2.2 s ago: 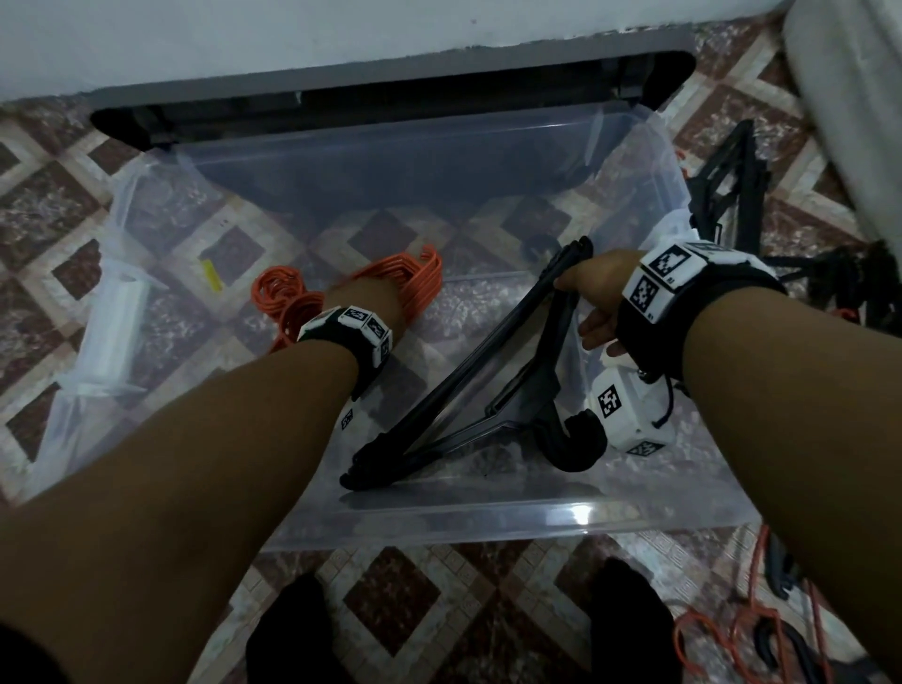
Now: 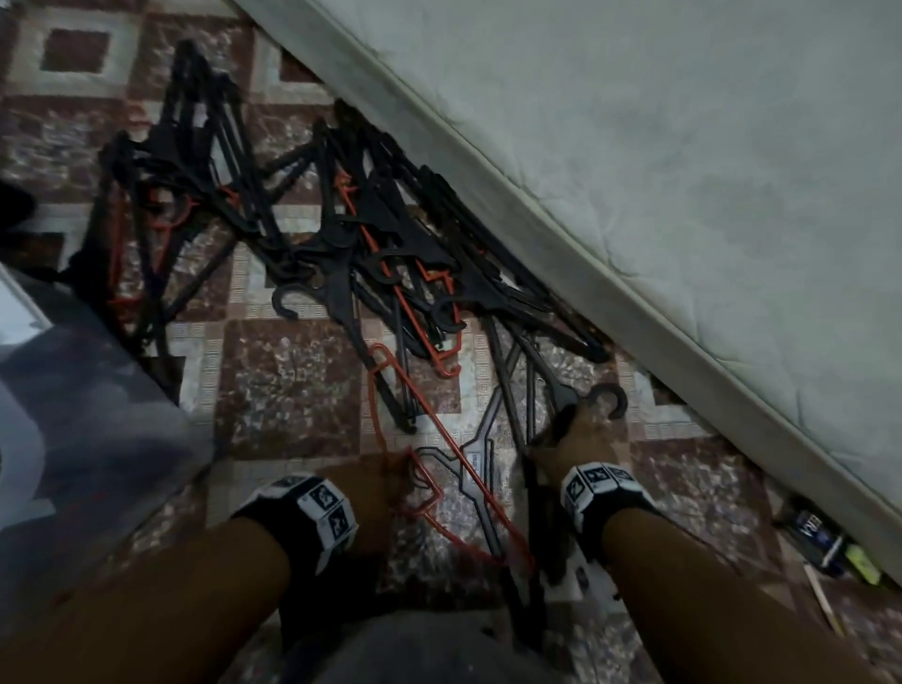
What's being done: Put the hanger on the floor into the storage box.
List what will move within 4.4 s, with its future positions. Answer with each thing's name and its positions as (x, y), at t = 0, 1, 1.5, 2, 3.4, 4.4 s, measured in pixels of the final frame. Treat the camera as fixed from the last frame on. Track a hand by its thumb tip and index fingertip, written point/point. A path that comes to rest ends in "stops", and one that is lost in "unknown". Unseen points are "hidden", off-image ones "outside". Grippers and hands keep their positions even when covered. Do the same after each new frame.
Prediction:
bundle of black and red hangers: (324, 247) (324, 247) (315, 245) (324, 247) (334, 268) (334, 249)
left hand: (403, 514)/(419, 470) (291, 287)/(250, 261) unknown
right hand: (533, 447)/(576, 409) (434, 419)/(475, 350) (440, 408)/(476, 347) (441, 414)/(485, 354) (399, 332)/(418, 282) (404, 315)/(411, 266)

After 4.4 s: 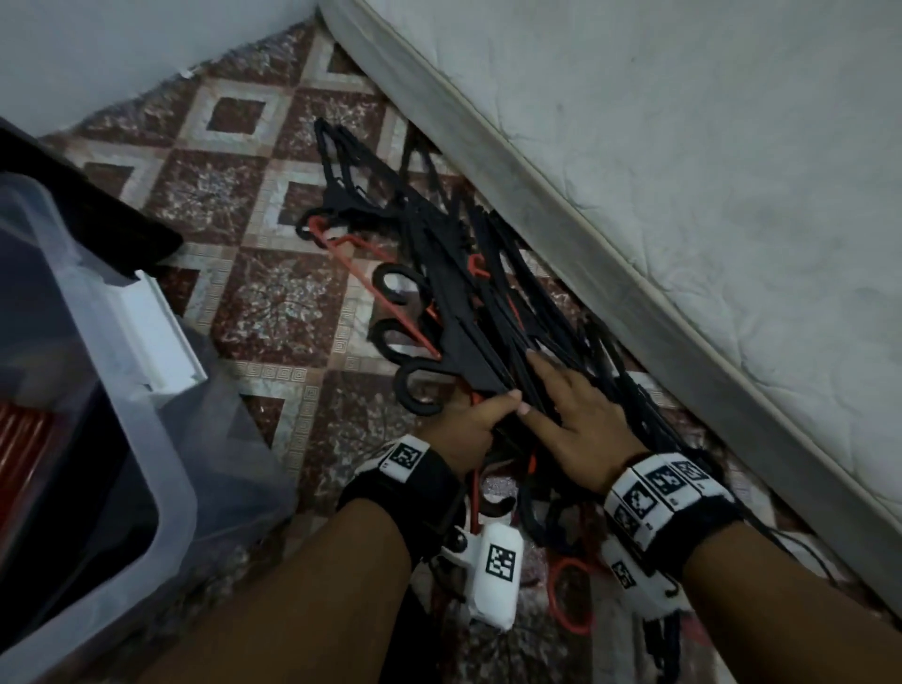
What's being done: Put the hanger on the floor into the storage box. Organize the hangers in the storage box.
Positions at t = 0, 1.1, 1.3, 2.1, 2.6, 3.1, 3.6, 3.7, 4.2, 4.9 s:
bundle of black and red hangers: (458, 324) hidden hidden outside outside outside hidden hidden hidden hidden

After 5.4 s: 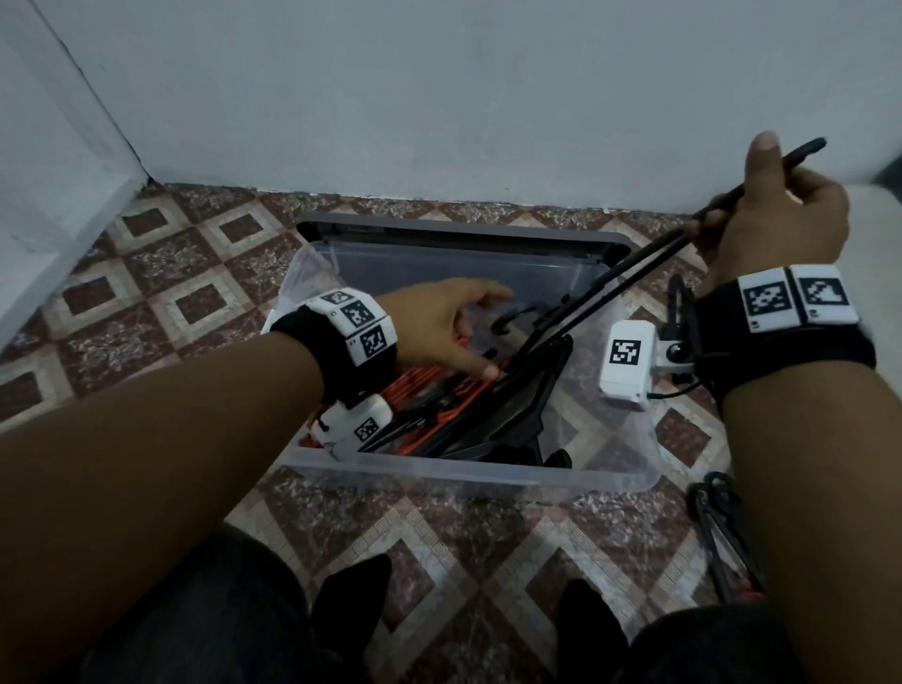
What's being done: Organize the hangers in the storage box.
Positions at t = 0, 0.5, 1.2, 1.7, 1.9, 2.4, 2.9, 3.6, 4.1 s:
single black hanger: (430, 399) (430, 399) (430, 399) (444, 385) (428, 367) (440, 329) (510, 352) hidden hidden
bunch of black hangers: (599, 289) (522, 306) (603, 296) (610, 299) (614, 291) (615, 291) (590, 314) (582, 326) (593, 305)
left hand: (498, 363)/(510, 296) (498, 240)/(487, 259) (447, 381)/(433, 371) (436, 372)/(442, 369) (434, 336)/(438, 323) (451, 276)/(463, 270) (514, 272)/(517, 258) (451, 343)/(440, 347) (455, 401)/(443, 396)
right hand: (767, 134)/(765, 167) (616, 218)/(654, 222) (600, 214)/(600, 247) (602, 213)/(601, 249) (609, 209)/(605, 241) (624, 208)/(622, 233) (587, 257)/(581, 262) (579, 255)/(581, 234) (597, 225)/(590, 211)

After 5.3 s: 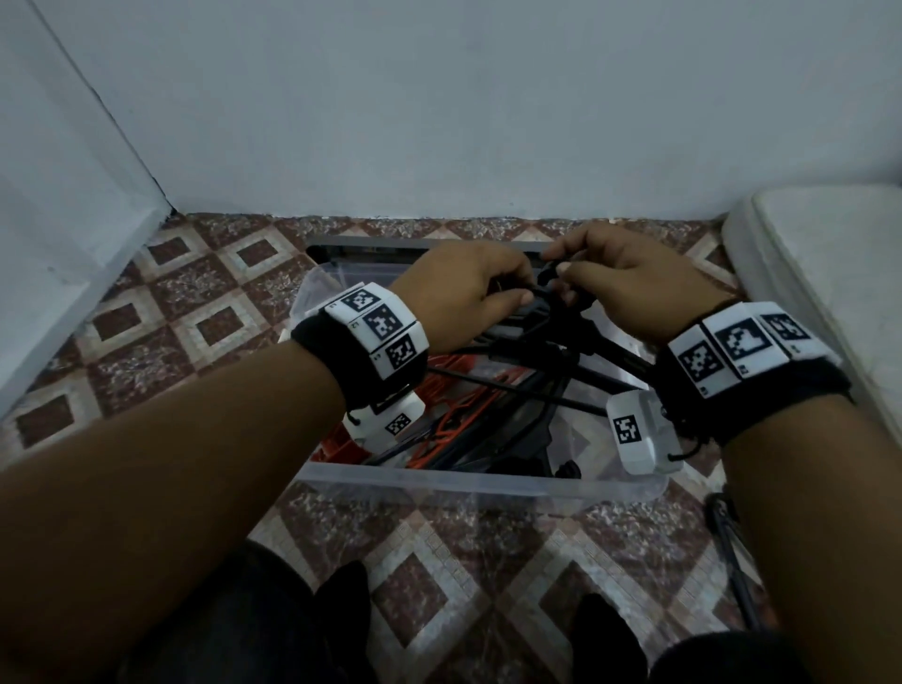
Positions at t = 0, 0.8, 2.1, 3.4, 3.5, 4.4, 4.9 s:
bunch of black hangers: (557, 343) (587, 323) (591, 325) (598, 311) (599, 305) (558, 357) (556, 345)
single black hanger: hidden hidden (405, 437) (426, 373) (428, 364) (509, 363) hidden
left hand: (528, 290)/(528, 286) (430, 470)/(403, 457) (412, 404)/(405, 405) (439, 336)/(424, 357) (440, 323)/(430, 335) (521, 305)/(525, 298) (526, 313)/(515, 269)
right hand: (557, 270)/(542, 262) (595, 257)/(579, 235) (607, 265)/(591, 242) (609, 244)/(597, 225) (614, 242)/(601, 219) (550, 297)/(530, 277) (551, 276)/(531, 252)

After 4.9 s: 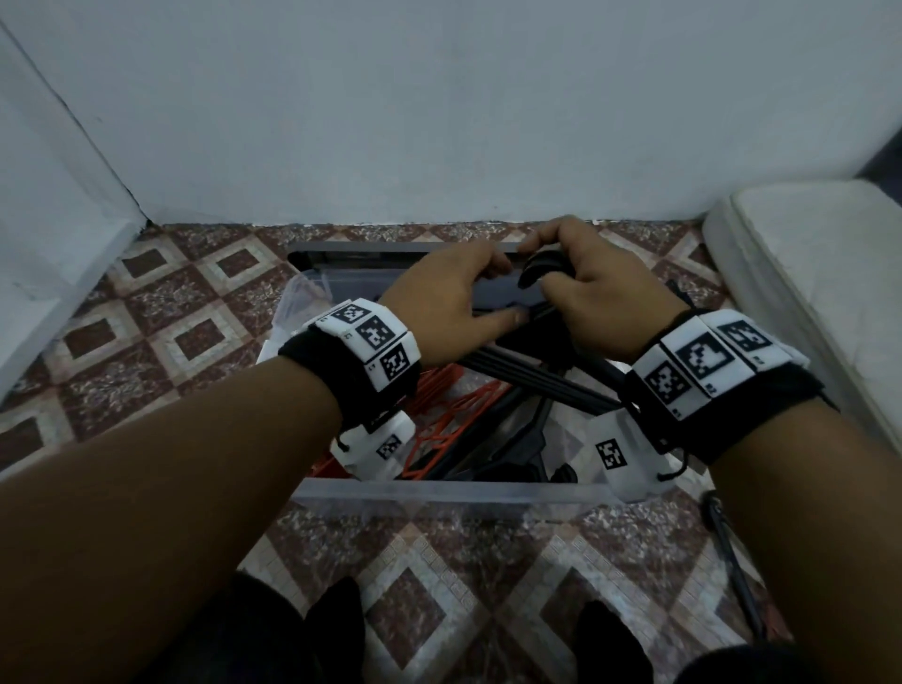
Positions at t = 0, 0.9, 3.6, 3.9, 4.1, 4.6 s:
bunch of black hangers: (550, 346) (511, 299) hidden (488, 407) (487, 411) (492, 424)
red hanger: hidden hidden (422, 389) (420, 385) (419, 386) (432, 351)
left hand: (518, 313)/(504, 269) (479, 266)/(477, 282) (375, 370)/(369, 370) (374, 369)/(369, 373) (373, 370)/(369, 374) (432, 308)/(412, 317)
right hand: (542, 274)/(521, 250) (499, 305)/(497, 268) unknown

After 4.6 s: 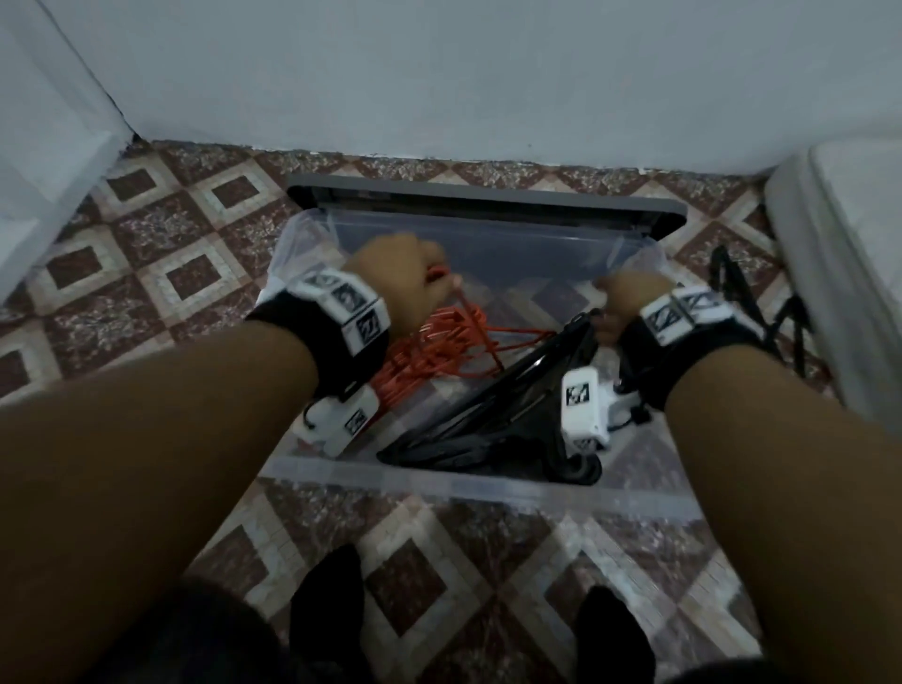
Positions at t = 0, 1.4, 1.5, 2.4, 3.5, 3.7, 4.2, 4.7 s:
red hanger: (458, 324) (568, 268) (577, 274) (559, 278) (552, 313) (559, 294) (461, 230) (617, 155)
red hanger: (500, 343) (499, 373) (501, 365) (424, 269) (534, 300) (555, 291) (461, 231) (616, 155)
left hand: (461, 271)/(436, 280) (462, 409)/(442, 403) (462, 373)/(440, 379) (304, 166)/(325, 176) (440, 234)/(412, 204) (476, 290)/(476, 243) (377, 225)/(370, 245) (496, 233)/(490, 270)
right hand: (585, 292)/(585, 291) (633, 204)/(633, 229) (639, 206)/(638, 231) (649, 216)/(653, 245) (599, 215)/(595, 211) (611, 188)/(598, 184) (598, 246)/(611, 286) (566, 138)/(588, 82)

